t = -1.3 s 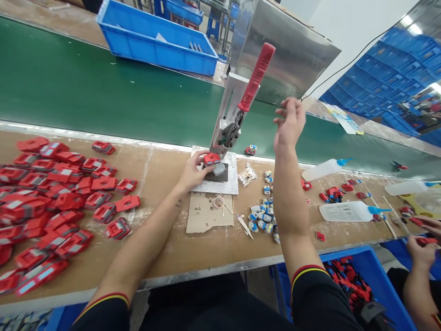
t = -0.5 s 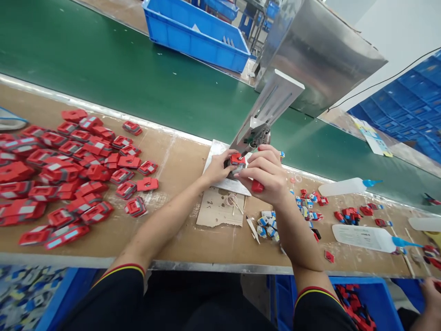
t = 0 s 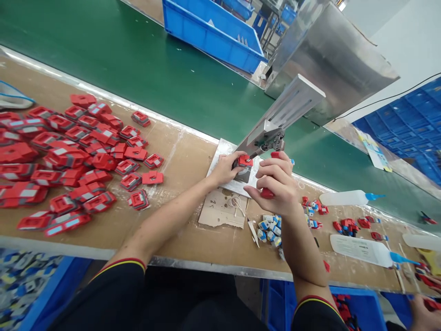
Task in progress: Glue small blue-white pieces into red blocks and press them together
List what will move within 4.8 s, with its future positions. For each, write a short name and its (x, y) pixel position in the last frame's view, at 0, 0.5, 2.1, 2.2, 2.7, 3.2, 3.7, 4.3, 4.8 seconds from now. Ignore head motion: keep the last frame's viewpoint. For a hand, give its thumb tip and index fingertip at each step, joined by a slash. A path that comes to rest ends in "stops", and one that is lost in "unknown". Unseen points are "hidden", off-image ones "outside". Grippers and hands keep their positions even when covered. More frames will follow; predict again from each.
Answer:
red press lever handle: (268, 190) (273, 173) stops
right hand: (245, 189)/(258, 190) (247, 164)/(250, 159) unknown

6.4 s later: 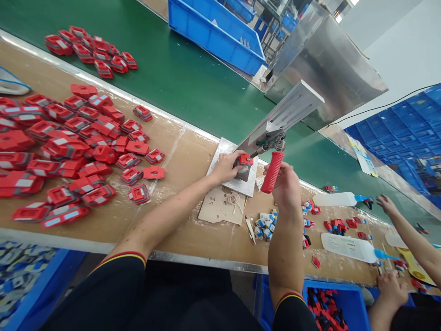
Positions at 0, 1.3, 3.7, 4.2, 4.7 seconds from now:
red press lever handle: (272, 172) (260, 158) stops
small bunch of red blocks: hidden hidden (214, 88) (214, 88) (213, 117)
left hand: (239, 166)/(246, 155) (240, 164)/(246, 155) (179, 135)/(183, 135) (201, 91)/(193, 81) (207, 128)/(205, 125)
right hand: (281, 163)/(266, 163) (249, 153)/(250, 158) unknown

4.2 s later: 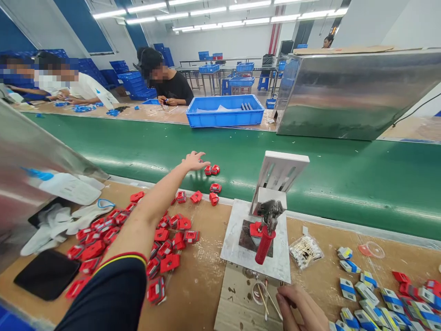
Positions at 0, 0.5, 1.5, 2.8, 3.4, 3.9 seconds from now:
red block with grey stripes: hidden hidden (169, 194) (239, 291) (244, 301) (244, 301)
cotton swab: (273, 303) (273, 303) (273, 303) (282, 301) (255, 301) (258, 302)
small bunch of red blocks: (212, 170) (215, 190) (207, 232) stops
left hand: (211, 164)/(205, 157) (221, 193)/(220, 189) (183, 198)/(175, 190) (250, 315)/(246, 282) (256, 329)/(253, 296) (256, 327)/(252, 295)

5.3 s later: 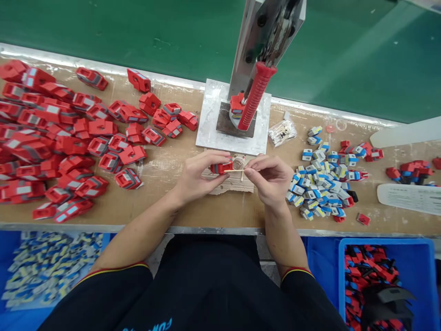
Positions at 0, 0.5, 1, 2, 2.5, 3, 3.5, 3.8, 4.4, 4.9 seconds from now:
red block with grey stripes: (221, 167) (220, 167) (220, 167) (219, 164) (216, 160) (222, 160) (221, 166) (219, 169) (207, 177) (213, 108)
small blue-white piece: hidden hidden hidden (310, 145) (251, 170) (227, 169) (226, 179) (224, 185) (204, 191) hidden
cotton swab: (234, 171) (234, 171) (248, 170) stops
left hand: (230, 173)/(231, 164) (230, 173)/(231, 164) (229, 172)/(229, 164) (228, 175)/(222, 155) (226, 176)/(222, 152) (226, 183)/(226, 147) (227, 192)/(226, 163) (227, 200)/(223, 170) (211, 181)/(208, 171) (231, 114)/(225, 101)
right hand: (244, 169)/(251, 174) (241, 169)/(247, 174) (254, 166)/(259, 172) (300, 147)/(299, 133) (244, 188)/(253, 172) (226, 174)/(228, 164) (225, 185)/(227, 175) (225, 193)/(225, 186) (198, 196)/(200, 166) (246, 121)/(257, 97)

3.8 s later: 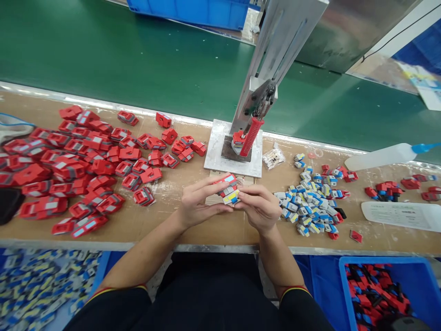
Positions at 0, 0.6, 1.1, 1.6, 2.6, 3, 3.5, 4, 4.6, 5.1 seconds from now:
red press lever handle: (251, 137) (251, 137) (251, 137) outside outside outside outside (315, 48) outside outside
red block with blue-white insert: (238, 139) (238, 139) (238, 139) (241, 136) (286, 132) (280, 127) (367, 140) stops
red block with grey stripes: (228, 184) (218, 190) (220, 140) (225, 136) (211, 157) (201, 150) (231, 129) (238, 136) (213, 119) (211, 127)
small blue-white piece: (232, 196) (216, 202) hidden hidden (205, 159) (205, 158) hidden hidden hidden hidden
left hand: (233, 210)/(232, 183) (222, 193)/(217, 186) (233, 144)/(229, 135) (239, 144)/(231, 142) (210, 146)/(212, 150) (210, 156)/(200, 144) (237, 141)/(235, 121) (241, 146)/(240, 132) (222, 126)/(214, 117) (225, 132)/(216, 122)
right hand: (232, 203)/(234, 194) (209, 208)/(216, 180) (245, 150)/(253, 133) outside/(297, 33) (277, 136)/(282, 130) (281, 130)/(282, 114) (332, 2)/outside (284, 77)/(292, 33) (294, 13)/outside (295, 12)/outside

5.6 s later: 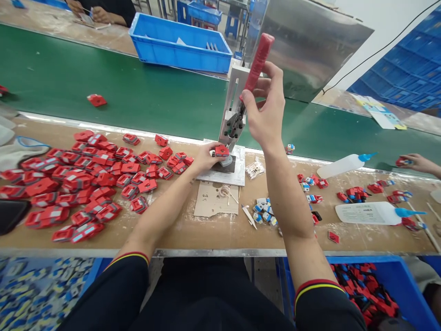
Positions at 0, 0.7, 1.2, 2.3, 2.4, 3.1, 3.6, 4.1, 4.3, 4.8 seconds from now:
red press lever handle: (257, 66) (249, 125) (252, 107) (235, 154) (233, 155) (237, 150) (235, 155) (234, 156) stops
right hand: (240, 86)/(253, 57) (239, 127)/(242, 97) (239, 117)/(240, 97) (235, 148)/(229, 144) (239, 152)/(233, 145) (234, 156)/(230, 152) (231, 161)/(230, 156) (229, 162)/(228, 157) (229, 162)/(226, 157) (222, 167)/(222, 162)

